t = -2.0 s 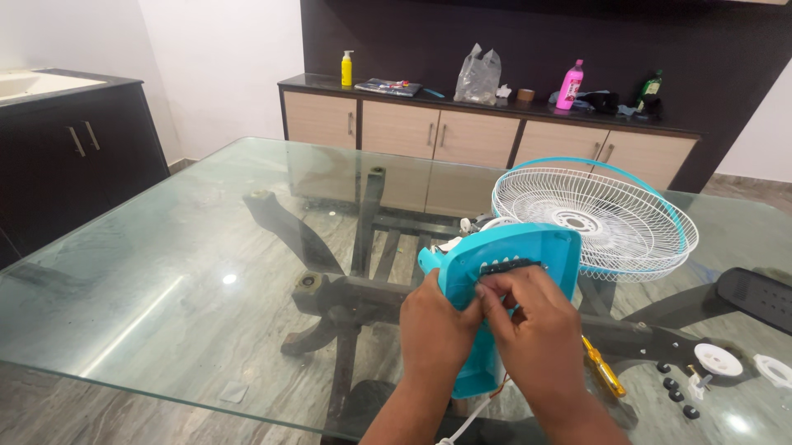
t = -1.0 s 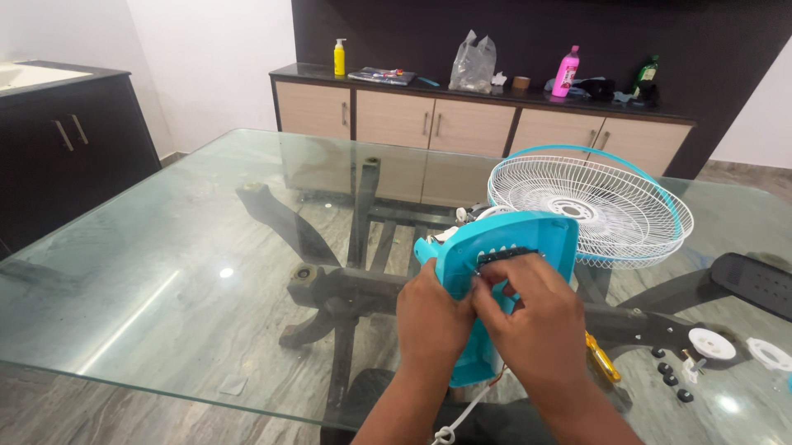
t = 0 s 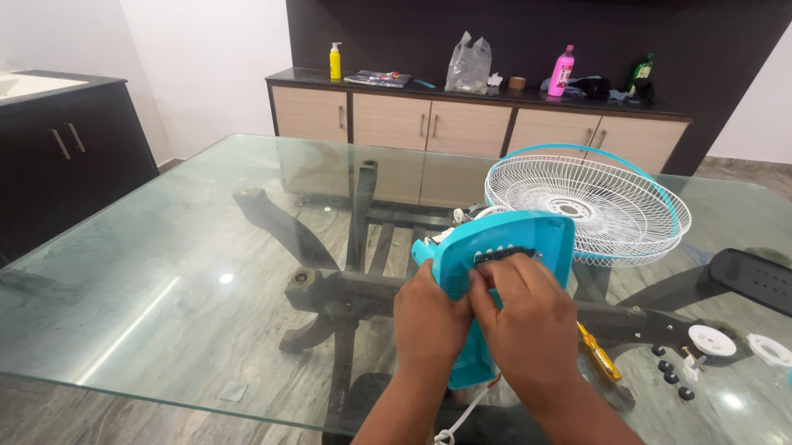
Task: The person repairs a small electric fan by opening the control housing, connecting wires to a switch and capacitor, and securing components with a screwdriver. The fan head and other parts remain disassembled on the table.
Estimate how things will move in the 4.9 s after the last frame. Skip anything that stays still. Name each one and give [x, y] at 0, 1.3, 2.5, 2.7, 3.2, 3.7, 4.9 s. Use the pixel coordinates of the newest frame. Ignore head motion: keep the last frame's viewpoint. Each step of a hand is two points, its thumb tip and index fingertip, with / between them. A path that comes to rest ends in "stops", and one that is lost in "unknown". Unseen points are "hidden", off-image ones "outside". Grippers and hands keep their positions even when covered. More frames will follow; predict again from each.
teal fan base housing: [493, 287] [502, 294] [502, 293] [502, 295] [507, 296] [517, 298] [515, 307]
yellow screwdriver: [594, 349] [534, 339] [524, 314] [522, 312] [529, 302] [550, 293] [558, 306]
left hand: [477, 273]/[452, 283] [488, 275]/[459, 267] [490, 275]/[462, 271] [491, 276]/[458, 274] [497, 277]/[460, 278] [510, 272]/[463, 262] [505, 285]/[467, 273]
right hand: [471, 276]/[482, 275] [553, 364]/[554, 331] [521, 331]/[535, 298] [528, 342]/[536, 314] [531, 317]/[544, 300] [558, 303]/[565, 294] [554, 328]/[559, 307]

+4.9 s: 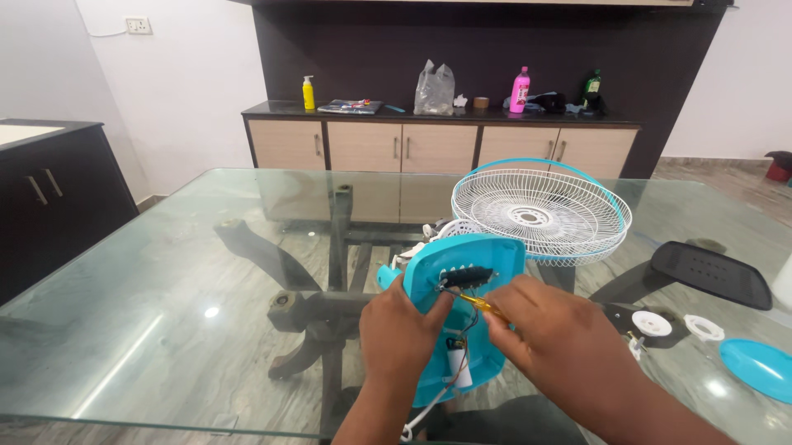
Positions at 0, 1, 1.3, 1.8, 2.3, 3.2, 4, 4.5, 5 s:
teal fan base housing: [464, 313] [459, 314] [458, 315] [457, 315] [453, 315] [451, 309] stops
yellow screwdriver: [486, 307] [482, 321] [469, 313] [479, 314] [469, 302] [464, 305] [459, 300] [466, 291] [462, 289]
left hand: [453, 294]/[421, 287] [448, 296]/[415, 301] [446, 295]/[414, 301] [446, 300]/[411, 266] [440, 294]/[416, 240] [439, 293]/[415, 256] stops
right hand: [487, 327]/[492, 308] [475, 327]/[485, 303] [468, 324]/[477, 324] [473, 329]/[477, 299] [465, 303]/[478, 311] [467, 328]/[477, 311] [496, 334]/[463, 294] [473, 302]/[480, 286] [469, 278]/[482, 297]

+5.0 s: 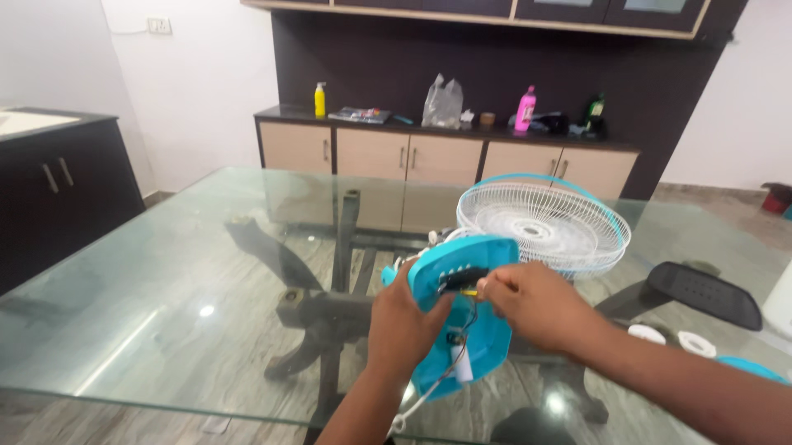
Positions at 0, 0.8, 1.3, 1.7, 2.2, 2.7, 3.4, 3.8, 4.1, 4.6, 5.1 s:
yellow screwdriver: [474, 293] [465, 299] [487, 303] [463, 302] [466, 301] [462, 300] [555, 374] [561, 317] [555, 318] [552, 322] [548, 315]
left hand: [452, 295]/[426, 257] [449, 298]/[428, 261] [449, 298]/[427, 262] [452, 297]/[428, 272] [451, 294]/[428, 268] [448, 292]/[423, 269] [456, 236]/[447, 227] [522, 241]/[483, 242] [521, 248]/[490, 252] [523, 256]/[494, 249] [522, 256]/[490, 251]
right hand: [482, 283]/[492, 302] [496, 326]/[469, 293] [478, 311]/[476, 293] [497, 338]/[469, 299] [473, 304]/[473, 317] [465, 308]/[467, 315] [556, 380]/[558, 363] [548, 319]/[553, 296] [537, 315]/[541, 294] [536, 321]/[537, 302] [537, 320]/[537, 299]

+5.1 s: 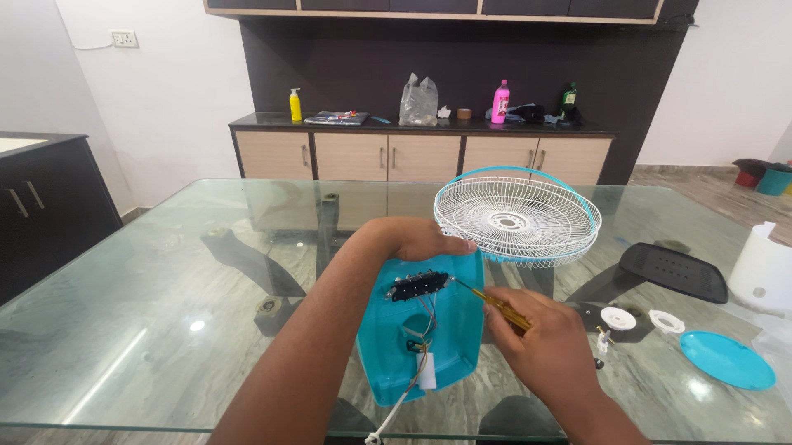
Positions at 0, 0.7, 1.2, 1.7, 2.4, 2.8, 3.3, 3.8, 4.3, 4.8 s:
yellow screwdriver: [499, 305] [480, 296] [487, 292] [487, 292] [489, 296] [487, 295] [482, 290] [490, 294] [489, 295] [483, 292]
right hand: [489, 311]/[488, 291] [484, 294]/[492, 310] [486, 299]/[498, 295] [488, 304]/[496, 292] [481, 303]/[491, 294] [481, 306]/[498, 288] [490, 281]/[509, 300] [494, 308]/[499, 288] [483, 304]/[494, 294] [484, 301]/[487, 299]

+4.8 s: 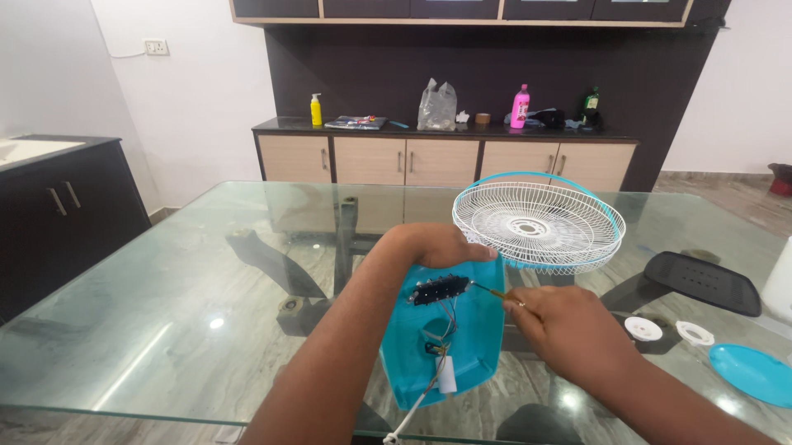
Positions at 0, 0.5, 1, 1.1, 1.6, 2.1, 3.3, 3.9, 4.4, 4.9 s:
teal fan base housing: [442, 323] [440, 323] [441, 322] [441, 322] [440, 323] [437, 320] [435, 319] [435, 312] [423, 307] [416, 297]
yellow screwdriver: [505, 297] [499, 293] [492, 294] [492, 295] [500, 300] [489, 290] [481, 289] [509, 340] [515, 350] [504, 346]
left hand: [495, 255]/[466, 255] [494, 253]/[460, 256] [494, 254]/[458, 255] [495, 254]/[457, 256] [493, 253]/[457, 255] [495, 247]/[465, 251] [493, 246]/[455, 252] [493, 250]/[444, 242] [457, 216]/[427, 217] [394, 340]/[397, 328]
right hand: [506, 306]/[509, 305] [510, 279]/[524, 290] [503, 320]/[511, 307] [501, 320]/[503, 300] [503, 311]/[513, 299] [496, 297]/[495, 305] [484, 292]/[484, 302] [518, 345]/[513, 336] [518, 365]/[511, 348] [469, 358]/[473, 347]

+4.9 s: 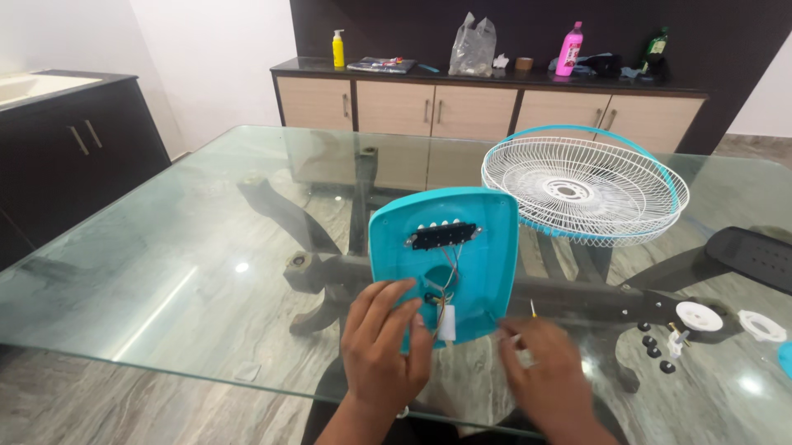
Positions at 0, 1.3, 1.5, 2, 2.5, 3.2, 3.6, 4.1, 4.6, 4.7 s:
teal fan base housing: [443, 267] [428, 269] [432, 267] [435, 269] [433, 269] [428, 268] [426, 267] stops
white cylindrical capacitor: [447, 323] [473, 300] [474, 298] [455, 290] [444, 287] [449, 283] [453, 285] [460, 283] stops
left hand: [414, 314]/[418, 301] [437, 299]/[380, 259] [440, 293]/[352, 253] [448, 289]/[423, 272] [451, 294]/[432, 268] [443, 291]/[434, 269] stops
right hand: [498, 336]/[504, 324] [469, 314]/[484, 284] [469, 314]/[483, 288] [454, 305]/[468, 294] [449, 316]/[455, 294] [502, 309]/[504, 299] [646, 296]/[644, 288] [705, 299]/[704, 289] outside outside

